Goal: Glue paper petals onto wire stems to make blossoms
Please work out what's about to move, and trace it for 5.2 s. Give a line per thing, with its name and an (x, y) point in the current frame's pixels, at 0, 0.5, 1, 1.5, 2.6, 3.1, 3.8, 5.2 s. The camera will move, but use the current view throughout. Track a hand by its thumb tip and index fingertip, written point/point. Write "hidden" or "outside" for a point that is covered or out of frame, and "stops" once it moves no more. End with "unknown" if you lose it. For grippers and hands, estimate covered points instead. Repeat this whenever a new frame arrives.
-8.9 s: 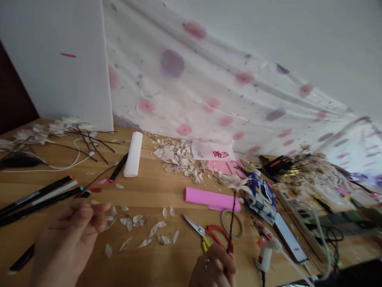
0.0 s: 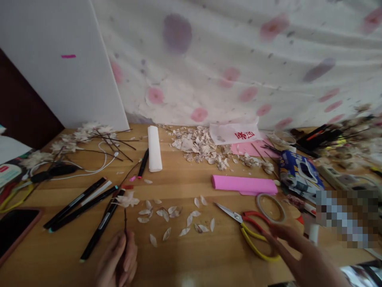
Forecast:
paper blossom on brown stem: (125, 219) (123, 219) (122, 219) (122, 218) (162, 224) (175, 237) (178, 228) (208, 246)
small paper petal: hidden hidden (176, 201) (179, 201) (189, 256) (197, 264) (213, 240) (224, 223)
left hand: (130, 235)/(134, 243) (122, 236)/(130, 241) (122, 235)/(130, 242) (121, 235)/(127, 244) (185, 250)/(177, 252) (203, 265)/(186, 267) (175, 247)/(185, 264) (203, 273)/outside
right hand: (266, 238)/(265, 231) (167, 208)/(166, 207) (173, 200)/(180, 209) (177, 201)/(180, 202) (186, 266)/(192, 239) outside/(204, 275) (220, 239)/(222, 246) (228, 222)/(231, 226)

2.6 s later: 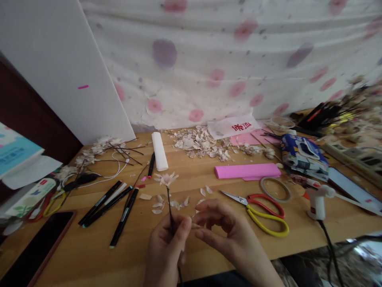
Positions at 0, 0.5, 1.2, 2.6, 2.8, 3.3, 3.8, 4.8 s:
paper blossom on brown stem: (169, 203) (180, 209) (182, 201) (205, 209) (208, 209) (212, 201) (221, 205) (219, 210)
small paper petal: (194, 224) (199, 226) (208, 204) (214, 188) (217, 190) (223, 187) (230, 190) (230, 199)
left hand: (188, 216)/(186, 227) (202, 221)/(193, 234) (180, 213)/(190, 227) (202, 228)/(209, 245) (203, 224)/(211, 242) (208, 219)/(215, 230) (217, 219)/(227, 233) (215, 227)/(219, 239)
right hand: (192, 232)/(195, 210) (203, 245)/(205, 231) (215, 204)/(215, 205) (218, 188)/(218, 188) (220, 188)/(228, 187) (225, 185)/(230, 187) (230, 186)/(234, 188) (230, 209)/(229, 200)

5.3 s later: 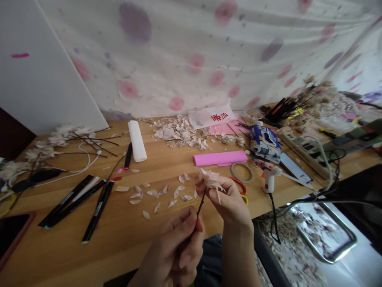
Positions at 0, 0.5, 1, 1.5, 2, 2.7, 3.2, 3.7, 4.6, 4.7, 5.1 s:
paper blossom on brown stem: (202, 202) (204, 206) (207, 205) (209, 204) (214, 204) (212, 204) (208, 205) (200, 201) (181, 195) (181, 195) (167, 194)
left hand: (198, 215)/(201, 228) (200, 219)/(203, 234) (203, 220)/(204, 237) (206, 214)/(209, 232) (207, 216)/(211, 234) (206, 213)/(211, 234) (202, 216)/(209, 234) (196, 218)/(193, 233) (164, 208)/(178, 232) (163, 207)/(177, 232) (144, 208)/(157, 232)
right hand: (210, 194)/(201, 191) (214, 195)/(205, 200) (218, 195)/(209, 200) (214, 195)/(211, 201) (221, 198)/(217, 201) (220, 195)/(213, 197) (215, 191)/(208, 198) (207, 187)/(199, 196) (200, 185)/(189, 186) (202, 187)/(191, 180) (202, 172)/(197, 178)

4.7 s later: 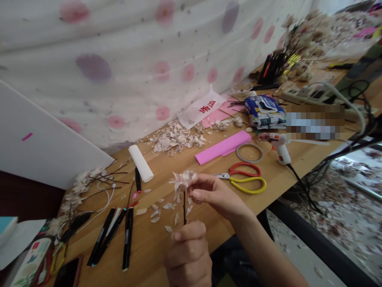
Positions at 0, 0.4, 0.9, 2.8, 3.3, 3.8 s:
paper blossom on brown stem: (184, 205) (179, 204) (167, 198) (159, 205) (154, 227) (161, 210)
left hand: (176, 220)/(198, 239) (160, 225)/(181, 244) (166, 209)/(168, 228) (152, 207)/(168, 219) (148, 233)/(170, 236) (156, 226)/(170, 218)
right hand: (191, 195)/(184, 189) (191, 178)/(191, 184) (230, 163)/(232, 169) unknown

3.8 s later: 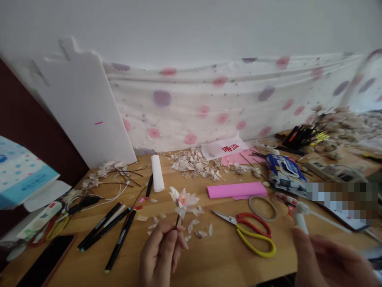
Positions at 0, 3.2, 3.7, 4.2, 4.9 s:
paper blossom on brown stem: (178, 217) (184, 211) (159, 209) (144, 213) (129, 227)
white hot glue gun: (300, 215) (258, 226) (301, 214) (297, 220) (297, 220)
left hand: (176, 226)/(180, 229) (177, 222)/(186, 239) (160, 219)/(157, 238) (148, 218)/(141, 238) (130, 231)/(124, 259)
right hand: (297, 222)/(318, 241) (246, 224)/(253, 227) (285, 210)/(291, 217) unknown

